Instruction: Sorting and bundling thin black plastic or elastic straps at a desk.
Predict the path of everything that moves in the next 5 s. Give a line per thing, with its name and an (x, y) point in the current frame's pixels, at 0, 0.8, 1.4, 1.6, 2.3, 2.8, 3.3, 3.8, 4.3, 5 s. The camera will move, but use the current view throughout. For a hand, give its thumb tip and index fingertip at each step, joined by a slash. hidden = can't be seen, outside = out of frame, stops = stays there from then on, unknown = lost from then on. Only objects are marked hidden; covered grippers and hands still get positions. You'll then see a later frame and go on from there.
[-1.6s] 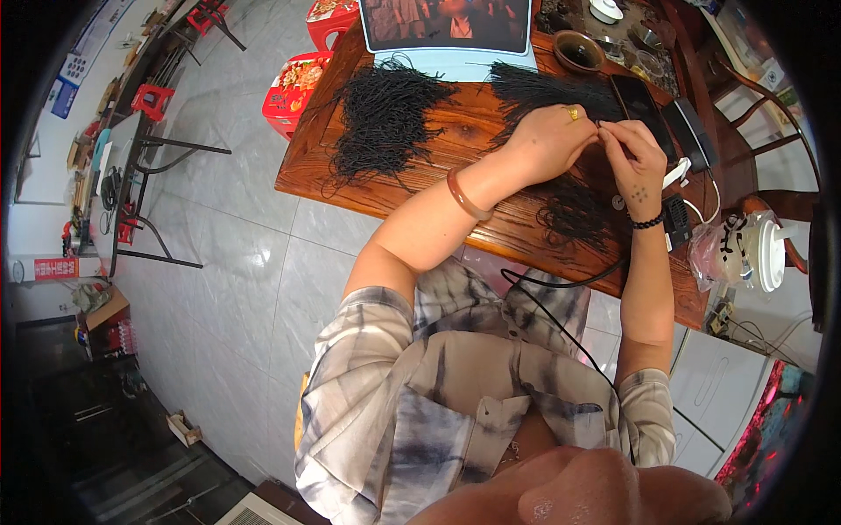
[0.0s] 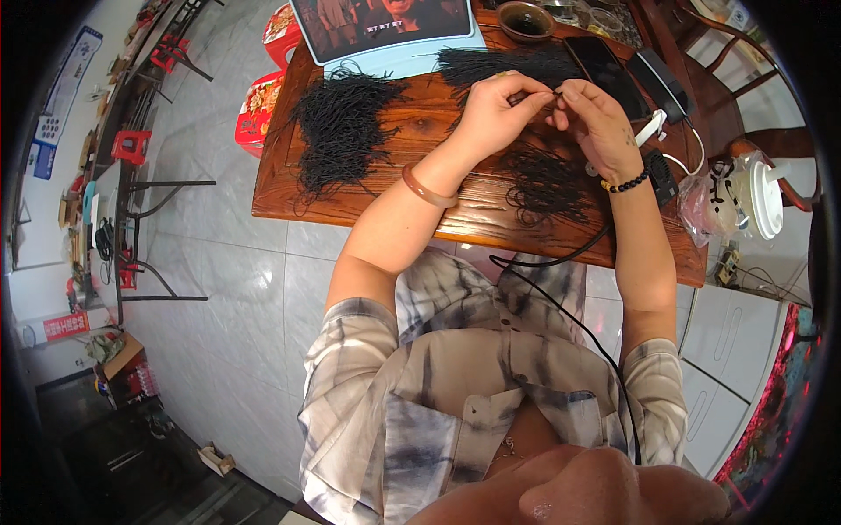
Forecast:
thin black cord: (556, 92) (569, 103) (552, 95) (555, 96) (552, 93) (551, 96) (556, 98) (556, 97) (558, 101) (556, 94)
left hand: (547, 96)/(547, 93) (558, 105)/(556, 108) (546, 98)/(549, 96) stops
right hand: (570, 90)/(560, 96) (586, 89)/(573, 85) (557, 103)/(553, 92) (563, 101)/(562, 90) (561, 102)/(557, 90) (563, 102)/(560, 92) (564, 104)/(564, 97) (564, 101)/(558, 90) (567, 103)/(565, 95) (571, 94)/(565, 92)

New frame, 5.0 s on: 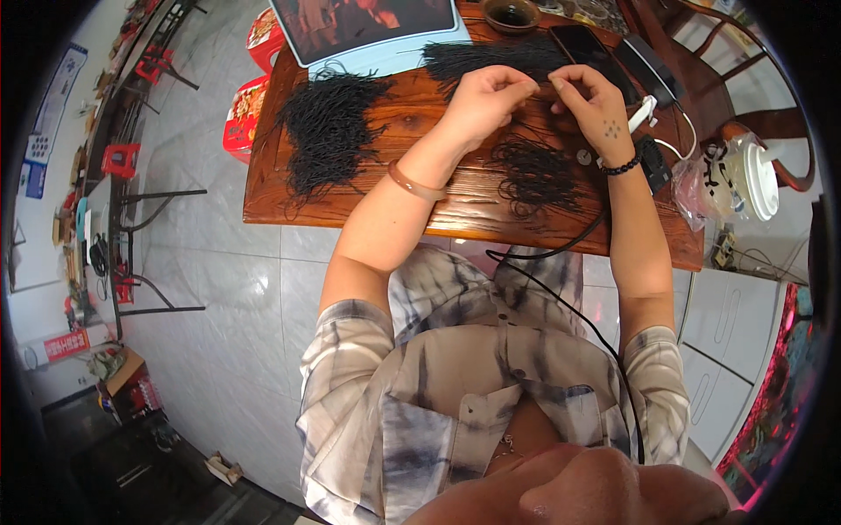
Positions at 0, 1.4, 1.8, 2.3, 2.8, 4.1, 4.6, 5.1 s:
thin black cord: (544, 83) (540, 89) (528, 70) (519, 47) (525, 56) (551, 81) (554, 86) (553, 88)
left hand: (533, 88)/(534, 91) (533, 89)/(536, 79) (515, 64)/(527, 64) (453, 28)/(464, 27) (485, 47)/(498, 46) (535, 93)/(535, 91) (542, 100)/(540, 95) (551, 97)/(555, 89)
right hand: (559, 82)/(553, 80) (552, 93)/(555, 66) (530, 103)/(521, 70) (580, 72)/(573, 65) (553, 94)/(549, 61) (571, 78)/(563, 68) (569, 82)/(562, 77) (561, 86)/(554, 78)

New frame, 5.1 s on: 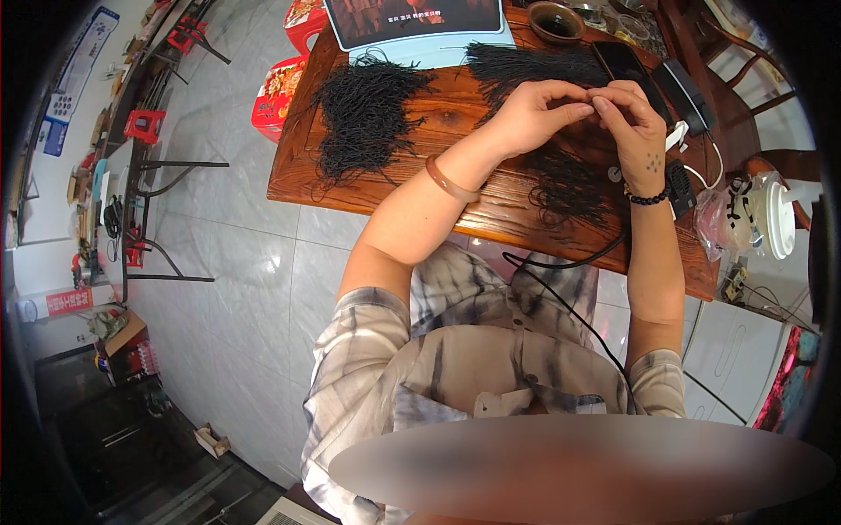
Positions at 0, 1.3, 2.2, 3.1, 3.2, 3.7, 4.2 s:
thin black cord: (591, 102) (587, 98) (574, 88) (581, 113) (581, 114) (591, 101) (583, 112)
right hand: (599, 101)/(593, 93) (594, 101)/(589, 94) (585, 105)/(586, 79) (590, 118)/(589, 107) (592, 119)/(590, 109) (602, 109)/(596, 110) (589, 116)/(590, 113)

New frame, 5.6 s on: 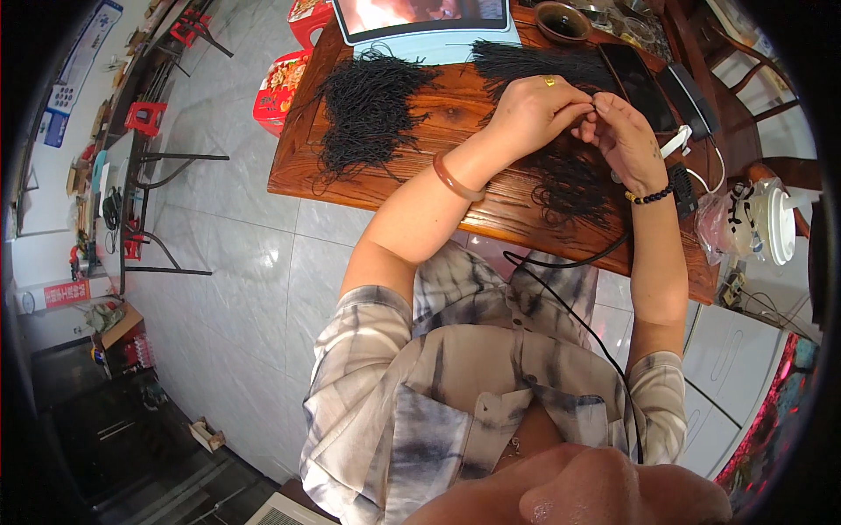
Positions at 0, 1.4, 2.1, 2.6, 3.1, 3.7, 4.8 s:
left hand: (588, 110)/(586, 100) (591, 108)/(590, 115) (597, 114)/(596, 114) (589, 110)/(588, 110) (575, 95)/(575, 98) (578, 113)/(575, 106) (575, 120)/(576, 115)
right hand: (602, 100)/(592, 110) (608, 104)/(601, 100) (612, 102)/(608, 99) (601, 104)/(596, 99) (623, 92)/(616, 81) (600, 112)/(600, 102) (592, 122)/(599, 117)

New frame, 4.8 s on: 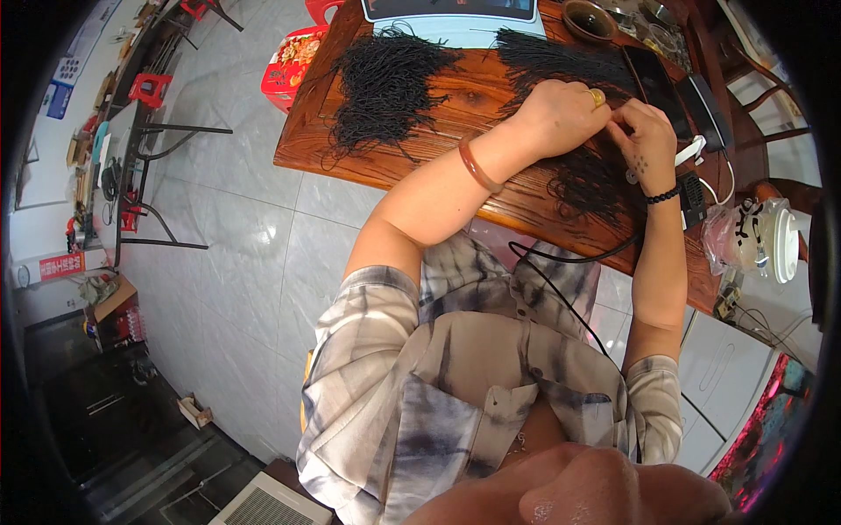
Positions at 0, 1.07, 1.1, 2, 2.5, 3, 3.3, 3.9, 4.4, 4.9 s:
thin black cord: (610, 117) (608, 101) (608, 101) (609, 93) (616, 105) (624, 113) (625, 113) (609, 98) stops
left hand: (594, 116)/(595, 112) (599, 103)/(600, 95) (598, 102)/(599, 94) (601, 96)/(603, 94) (612, 107)/(609, 110) (615, 117)/(605, 116) (612, 116)/(604, 117) (602, 99)/(604, 98) stops
right hand: (610, 121)/(617, 116) (613, 114)/(605, 101) (614, 114)/(606, 100) (631, 97)/(613, 86) (622, 107)/(615, 99) (640, 106)/(629, 100) (644, 107)/(634, 102) (616, 108)/(615, 96) stops

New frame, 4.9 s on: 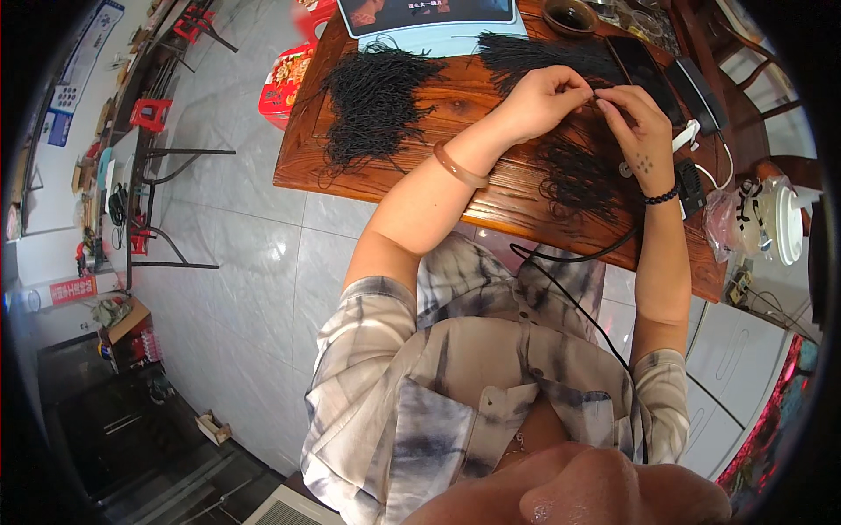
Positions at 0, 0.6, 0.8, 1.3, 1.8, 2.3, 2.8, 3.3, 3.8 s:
thin black cord: (595, 96) (599, 104) (600, 103) (600, 120) (620, 128) (607, 105) (582, 69) (591, 54) (598, 73)
left hand: (589, 94)/(587, 95) (592, 109)/(586, 107) (595, 110)/(585, 108) (580, 113)/(581, 112) (601, 143)/(606, 133) (599, 107)/(602, 94) (559, 46)/(568, 47) (525, 28)/(530, 32) (567, 62)/(568, 58)
right hand: (605, 104)/(604, 92) (607, 104)/(609, 98) (605, 103)/(607, 98) (618, 117)/(627, 115) (632, 130)/(633, 126) (604, 115)/(612, 81) (606, 98)/(596, 92) (654, 83)/(648, 77) (632, 90)/(626, 81)

